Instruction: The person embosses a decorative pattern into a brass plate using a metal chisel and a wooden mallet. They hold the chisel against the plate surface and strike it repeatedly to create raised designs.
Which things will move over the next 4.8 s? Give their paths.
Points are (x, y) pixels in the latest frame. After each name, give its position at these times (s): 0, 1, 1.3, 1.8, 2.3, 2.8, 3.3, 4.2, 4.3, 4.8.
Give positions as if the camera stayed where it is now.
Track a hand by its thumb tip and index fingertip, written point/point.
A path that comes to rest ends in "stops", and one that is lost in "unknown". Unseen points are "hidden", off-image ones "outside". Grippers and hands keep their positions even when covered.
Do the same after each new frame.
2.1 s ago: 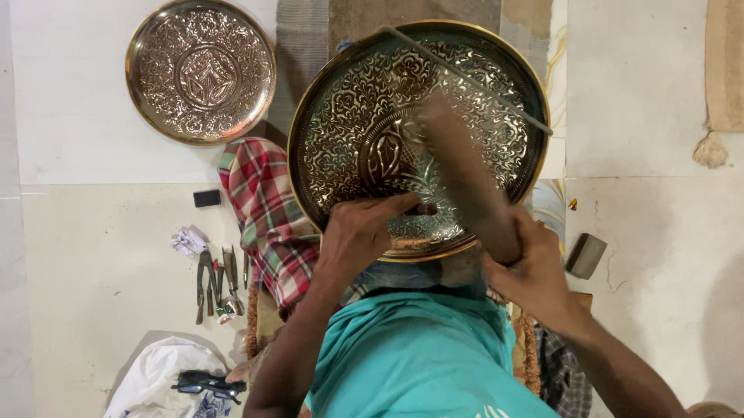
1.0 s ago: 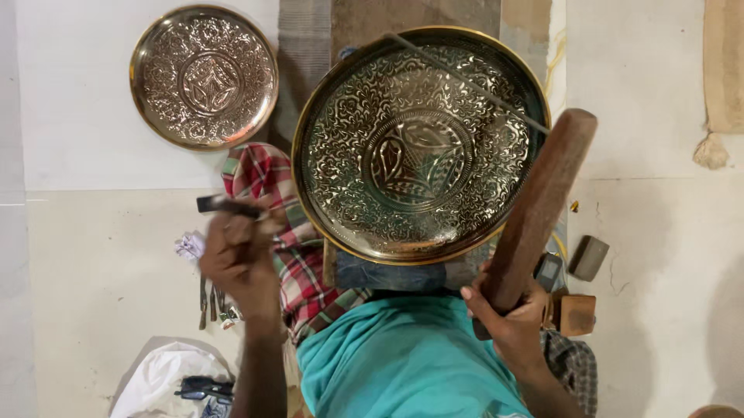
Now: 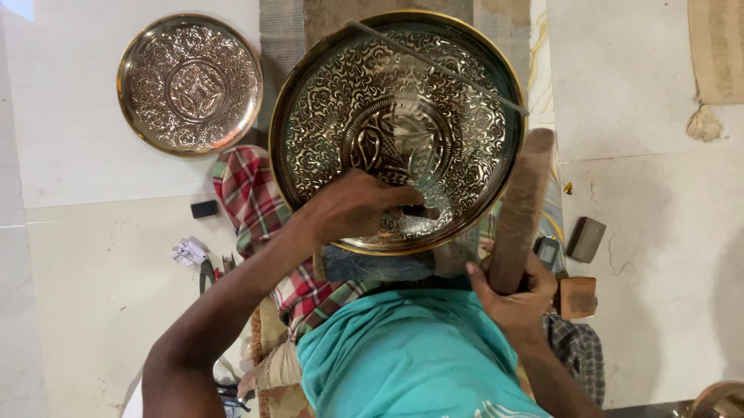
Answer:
wooden mallet: (521, 211) (448, 206) (472, 196) (527, 215) (527, 233) (527, 219) (481, 217) (572, 234) (583, 230) (557, 224)
left hand: (384, 214)/(422, 200) (382, 220)/(429, 198) (386, 217)/(431, 203) (387, 220)/(428, 207) (383, 220)/(432, 211) (383, 222)/(429, 206) (385, 219)/(430, 206) (213, 264)/(207, 256) (221, 262)/(215, 255) (229, 274)/(217, 266)
right hand: (473, 265)/(489, 248) (469, 271)/(481, 241) (467, 270)/(479, 233) (476, 258)/(489, 241) (472, 260)/(485, 252) (473, 266)/(491, 253) (477, 269)/(490, 239) (494, 243)/(513, 220) (498, 231)/(510, 234) (460, 252)/(477, 240)

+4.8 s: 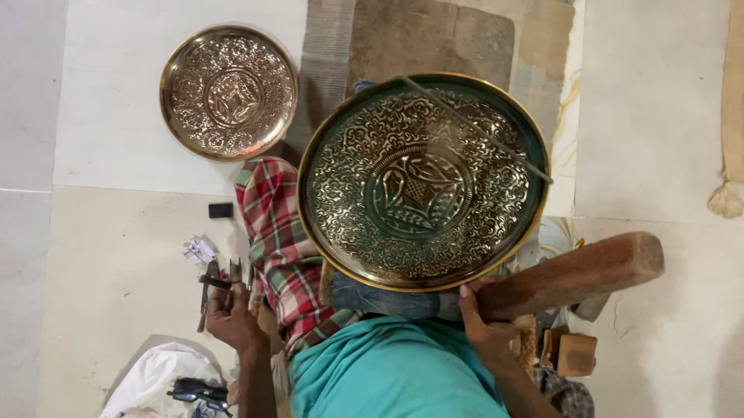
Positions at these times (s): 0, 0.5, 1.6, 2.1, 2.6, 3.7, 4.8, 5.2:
wooden mallet: (567, 279) (552, 280) (546, 216) (411, 197) (358, 190) (369, 220) (381, 190) (354, 175)
round-headed metal chisel: (216, 282) (382, 199) (378, 205) (380, 217) hidden hidden hidden hidden
left hand: (236, 277)/(226, 267) (402, 216)/(396, 191) (392, 217)/(395, 205) (371, 220)/(384, 203) (365, 229)/(374, 212) (361, 230)/(364, 235) (368, 226)/(382, 214) (359, 230)/(373, 218)
right hand: (465, 290)/(484, 281) (456, 288)/(473, 280) (493, 269)/(511, 266) (472, 265)/(478, 216) (483, 257)/(483, 216) (479, 270)/(480, 225) (479, 274)/(466, 221) (473, 274)/(472, 239)

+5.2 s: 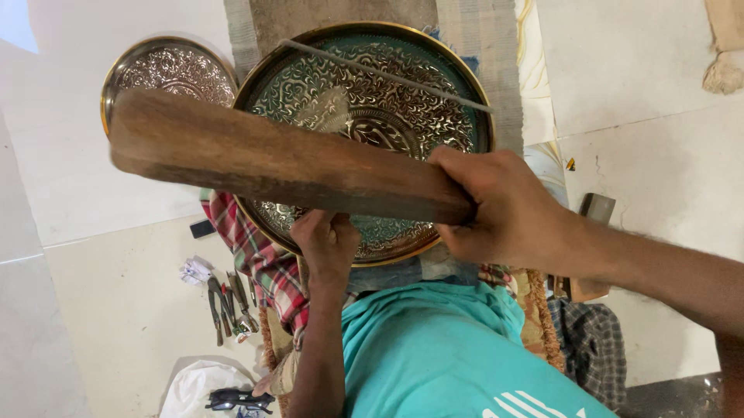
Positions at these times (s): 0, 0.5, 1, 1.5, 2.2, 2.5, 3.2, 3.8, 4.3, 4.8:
wooden mallet: (293, 160) (317, 202) (323, 191) (310, 174) (265, 184) (248, 145) (272, 158) (303, 182) (323, 190) (313, 182)
left hand: (333, 213)/(342, 197) (337, 212)/(339, 208) (323, 212)/(331, 203) (315, 200)/(315, 181) (315, 210)/(322, 200) (316, 207)/(330, 189) (316, 204)/(325, 188) (325, 207)/(336, 199) (324, 214)/(332, 204) (328, 199)/(334, 203)
right hand: (443, 228)/(434, 193) (443, 228)/(436, 187) (448, 231)/(433, 181) (441, 221)/(408, 165) (426, 210)/(415, 166) (418, 206)/(413, 161) (431, 207)/(425, 162) (435, 207)/(425, 168) (455, 212)/(444, 173) (441, 215)/(433, 171)

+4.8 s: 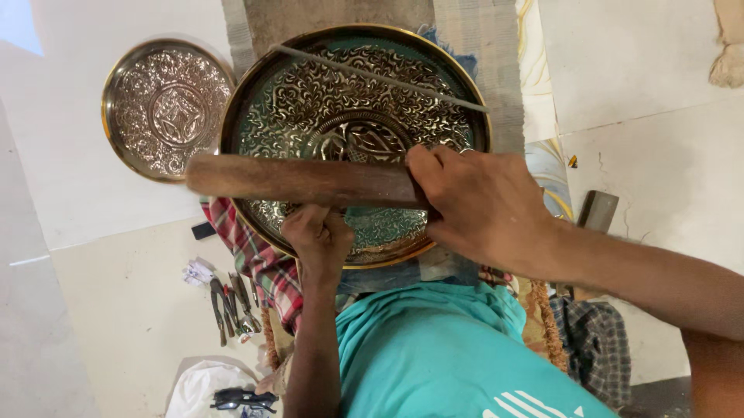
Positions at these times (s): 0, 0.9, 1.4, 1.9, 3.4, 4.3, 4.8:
wooden mallet: (312, 182) (328, 145) (317, 193) (285, 184) (261, 152) (295, 165) (275, 169)
left hand: (329, 199)/(334, 203) (319, 195)/(326, 179) (319, 205)/(329, 195) (324, 217)/(324, 219) (306, 202)/(309, 188) (312, 195)/(315, 162) (307, 197)/(314, 175)
right hand: (440, 214)/(432, 170) (432, 207)/(422, 164) (447, 209)/(431, 174) (434, 222)/(418, 173) (419, 197)/(404, 151) (428, 200)/(423, 156) (422, 187)/(394, 144)

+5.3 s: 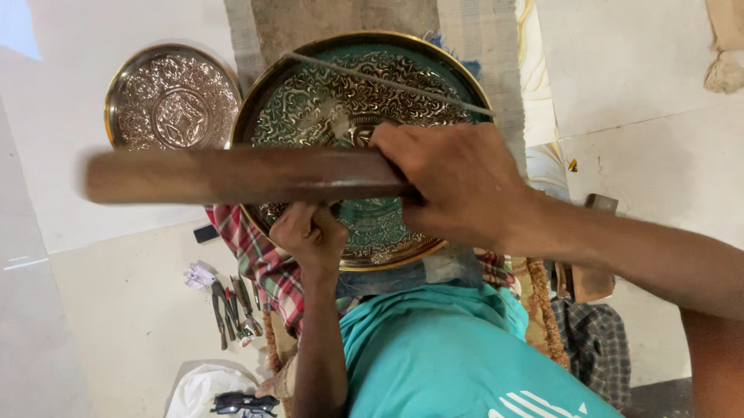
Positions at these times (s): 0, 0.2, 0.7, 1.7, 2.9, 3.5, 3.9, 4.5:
wooden mallet: (250, 175) (283, 178) (234, 144) (237, 164) (243, 163) (370, 118) (484, 214) (407, 187)
round-headed metal chisel: hidden hidden hidden hidden hidden (305, 199) (382, 182) hidden
left hand: (313, 206)/(324, 201) (315, 200)/(325, 185) (315, 197)/(324, 184) (319, 205)/(329, 196) (309, 204)/(312, 180) (301, 199)/(299, 188) (355, 191)/(379, 170) (358, 200)/(370, 187)
right hand: (411, 199)/(395, 157) (421, 199)/(412, 162) (411, 196)/(399, 150) (415, 193)/(401, 154) (413, 201)/(398, 153) (430, 225)/(437, 185) (466, 283)/(481, 268) (489, 240)/(493, 199)

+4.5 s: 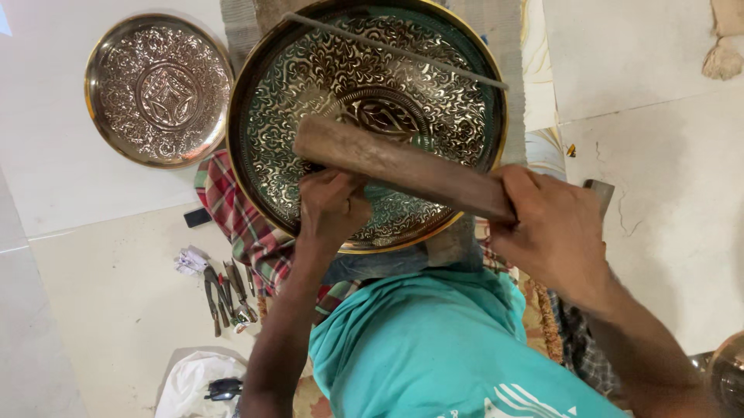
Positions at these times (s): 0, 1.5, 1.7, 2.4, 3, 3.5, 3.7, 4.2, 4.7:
wooden mallet: (407, 170) (384, 142) (398, 139) (391, 135) (445, 106) (380, 118) (382, 114) (457, 165) (398, 133)
left hand: (356, 183)/(369, 169) (352, 180)/(374, 165) (351, 173)/(373, 146) (348, 170)/(372, 149) (336, 166)/(367, 134) (338, 172)/(361, 144) (335, 167)/(365, 141) (328, 166)/(361, 135) (330, 160)/(363, 133)
right hand: (490, 223)/(494, 182) (475, 194)/(481, 155) (496, 202)/(497, 155) (484, 195)/(487, 161) (456, 207)/(467, 185) (467, 194)/(474, 155) (464, 198)/(476, 164) (442, 248)/(455, 232) (467, 207)/(474, 171)

